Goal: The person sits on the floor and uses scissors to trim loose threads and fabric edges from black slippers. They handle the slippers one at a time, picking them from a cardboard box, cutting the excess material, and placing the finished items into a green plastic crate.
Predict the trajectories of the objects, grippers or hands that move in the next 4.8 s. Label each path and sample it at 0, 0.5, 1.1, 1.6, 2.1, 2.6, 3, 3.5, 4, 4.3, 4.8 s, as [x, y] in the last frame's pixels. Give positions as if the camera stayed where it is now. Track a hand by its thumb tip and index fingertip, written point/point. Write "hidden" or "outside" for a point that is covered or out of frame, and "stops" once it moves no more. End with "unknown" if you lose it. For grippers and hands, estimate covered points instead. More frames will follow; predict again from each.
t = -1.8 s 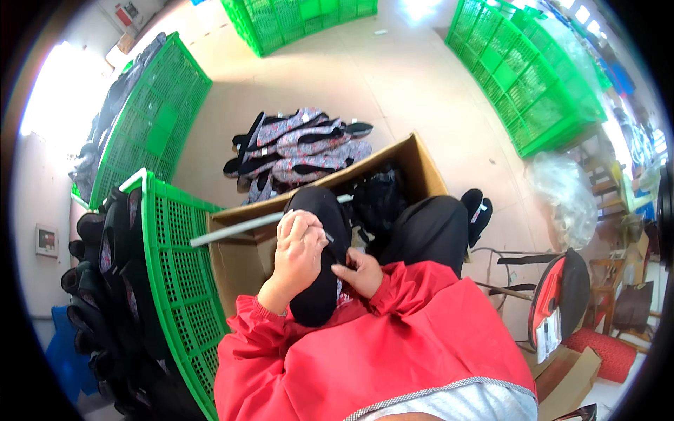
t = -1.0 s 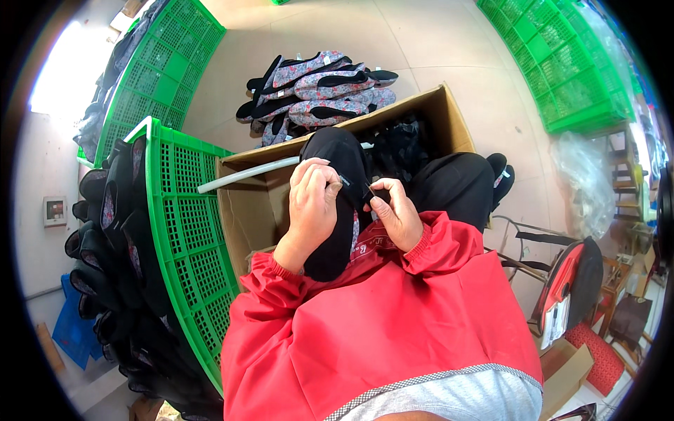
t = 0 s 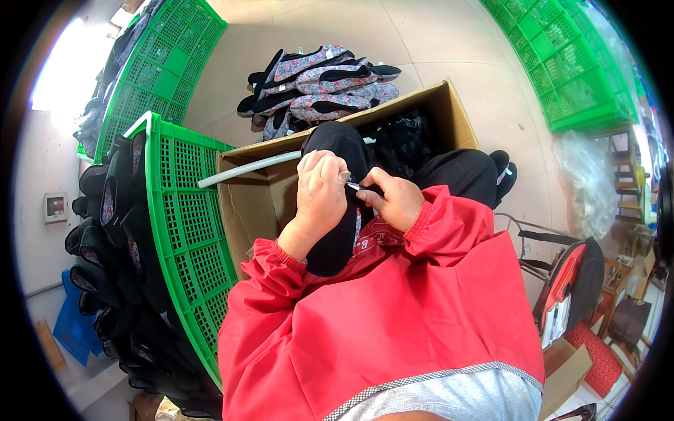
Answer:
black slipper with floral lining: [338, 223] [337, 221] [333, 215] [335, 219] [309, 188] [300, 189] [309, 174] [282, 166] [278, 163] [340, 137] [414, 161]
small thread-snip scissors: [358, 187] [374, 195] [377, 201] [379, 201] [380, 196] [381, 191] [388, 187] [385, 188] [388, 188] [435, 157] [457, 173]
left hand: [345, 173]/[342, 172] [371, 135]/[368, 132] [307, 138]/[309, 131] [321, 201]/[320, 188] [288, 178]/[284, 179] [266, 179]/[267, 180] [318, 182]/[314, 184] [263, 169]/[273, 157] [265, 164]/[270, 163] [363, 151]/[357, 150] [406, 155]/[410, 155]
right hand: [361, 193]/[368, 188] [364, 210]/[373, 195] [364, 212]/[375, 202] [363, 210]/[375, 202] [373, 202]/[377, 195] [370, 202]/[370, 182] [376, 189]/[374, 181] [377, 191]/[376, 187] [381, 189]/[380, 192] [421, 157]/[423, 142] [433, 177]/[443, 153]

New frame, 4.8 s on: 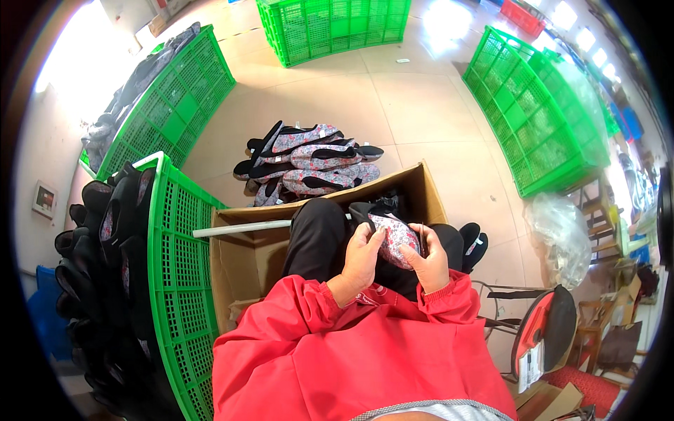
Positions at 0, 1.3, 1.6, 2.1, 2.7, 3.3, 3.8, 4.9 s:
black slipper with floral lining: [388, 234] [342, 259] [342, 257] [330, 254] [334, 240] [328, 240] [324, 243] [320, 246]
small thread-snip scissors: [423, 243] hidden hidden [342, 221] [356, 209] [357, 208] [357, 219] [343, 232]
left hand: [381, 229]/[385, 229] [325, 265]/[315, 270] [324, 265]/[316, 271] [318, 256]/[306, 248] [327, 253]/[318, 245] [314, 245]/[307, 243] [309, 249]/[299, 249] [319, 257]/[312, 238]
right hand: [402, 247]/[413, 227] [335, 283]/[341, 275] [328, 271]/[337, 265] [322, 235]/[326, 233] [337, 213]/[334, 215] [336, 212]/[336, 214] [338, 219]/[338, 220] [324, 248]/[328, 234]

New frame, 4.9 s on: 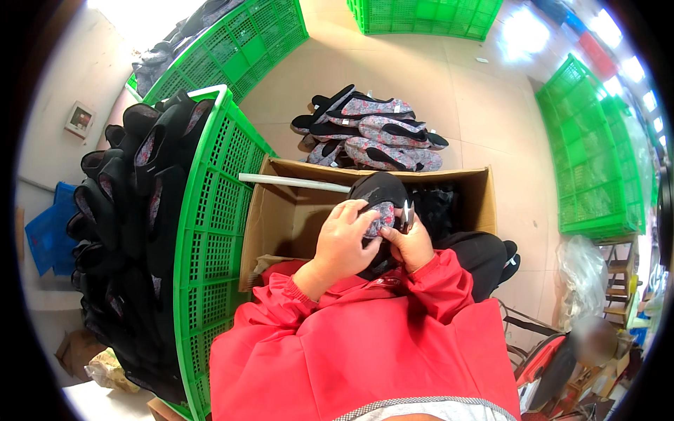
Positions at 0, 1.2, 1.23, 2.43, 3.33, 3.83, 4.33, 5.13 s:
black slipper with floral lining: [380, 223] [380, 215] [379, 215] [381, 216] [374, 225] [362, 243] [361, 244] [379, 245]
small thread-snip scissors: [406, 216] [422, 212] [422, 212] [406, 212] [417, 231] [406, 243] [419, 239] [441, 234]
left hand: [377, 235]/[376, 213] [383, 218]/[385, 198] [382, 216]/[385, 197] [370, 185]/[370, 178] [332, 178]/[347, 169] [331, 187]/[335, 168] [320, 188]/[319, 179] [320, 193]/[317, 191]
right hand: [384, 226]/[389, 212] [400, 219]/[412, 215] [400, 220]/[412, 215] [383, 220]/[395, 219] [394, 237]/[402, 234] [385, 251]/[388, 249] [408, 232]/[397, 228] [428, 223]/[417, 224]

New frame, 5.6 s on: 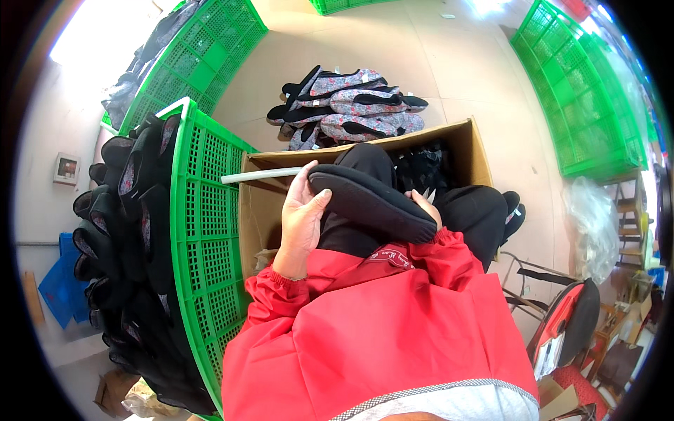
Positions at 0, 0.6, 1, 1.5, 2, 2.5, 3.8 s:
black slipper with floral lining: [372, 202] [385, 205] [373, 249] [92, 279] [110, 323] stops
small thread-snip scissors: [428, 197] [422, 203] [418, 207] [414, 211] [414, 212] [410, 214] [404, 218]
left hand: [325, 189]/[319, 165] [354, 204]/[338, 181] [374, 245]/[368, 219] [136, 290]/[102, 285] [129, 299]/[115, 307] [141, 256]/[113, 253] [293, 180]/[274, 145]
right hand: [414, 191]/[402, 195] [412, 193]/[406, 199] [415, 196]/[411, 203] [411, 194]/[410, 199] [408, 196]/[407, 202] [410, 199]/[409, 206] [409, 207]/[407, 207]

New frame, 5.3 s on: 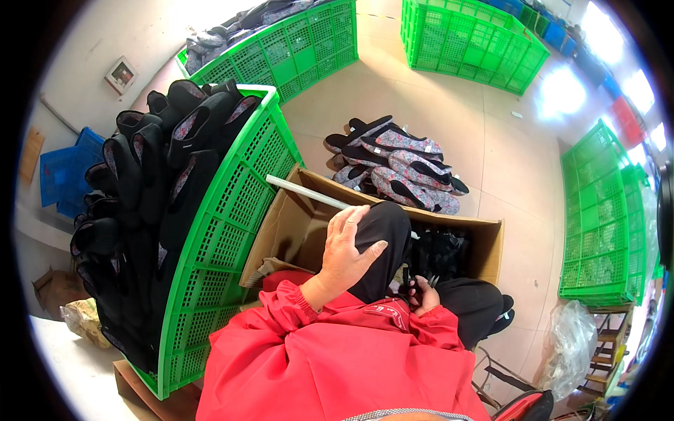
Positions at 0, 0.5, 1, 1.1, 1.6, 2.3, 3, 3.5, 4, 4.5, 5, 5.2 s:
left hand: [379, 244]/[365, 211] [377, 238]/[361, 214] [373, 236]/[351, 252] [370, 233]/[348, 250] [353, 223]/[338, 231] [344, 214]/[342, 187] [298, 177]/[316, 169] [311, 178]/[324, 174] [325, 178]/[334, 175] [325, 184]/[333, 182] [330, 197]/[339, 195] [333, 203]/[341, 202]

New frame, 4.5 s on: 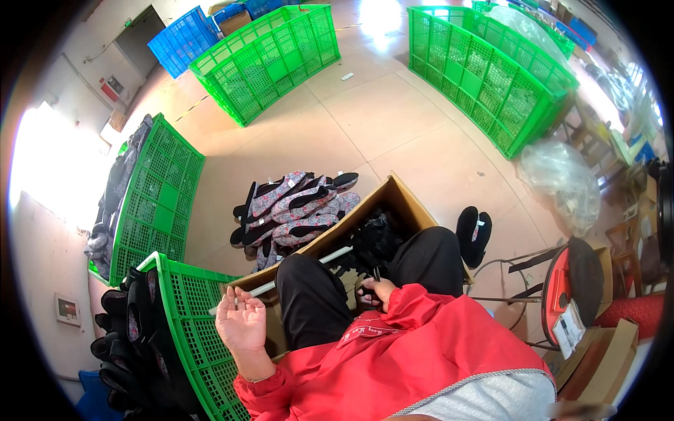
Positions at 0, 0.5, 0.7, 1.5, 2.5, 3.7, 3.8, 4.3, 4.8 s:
left hand: [225, 296]/[230, 289] [237, 300]/[242, 292] [244, 302]/[249, 295] [247, 302]/[252, 294] [305, 255]/[310, 248] [187, 238]/[199, 204] [190, 226]/[203, 195] [200, 257]/[209, 241] [244, 236]/[249, 227]

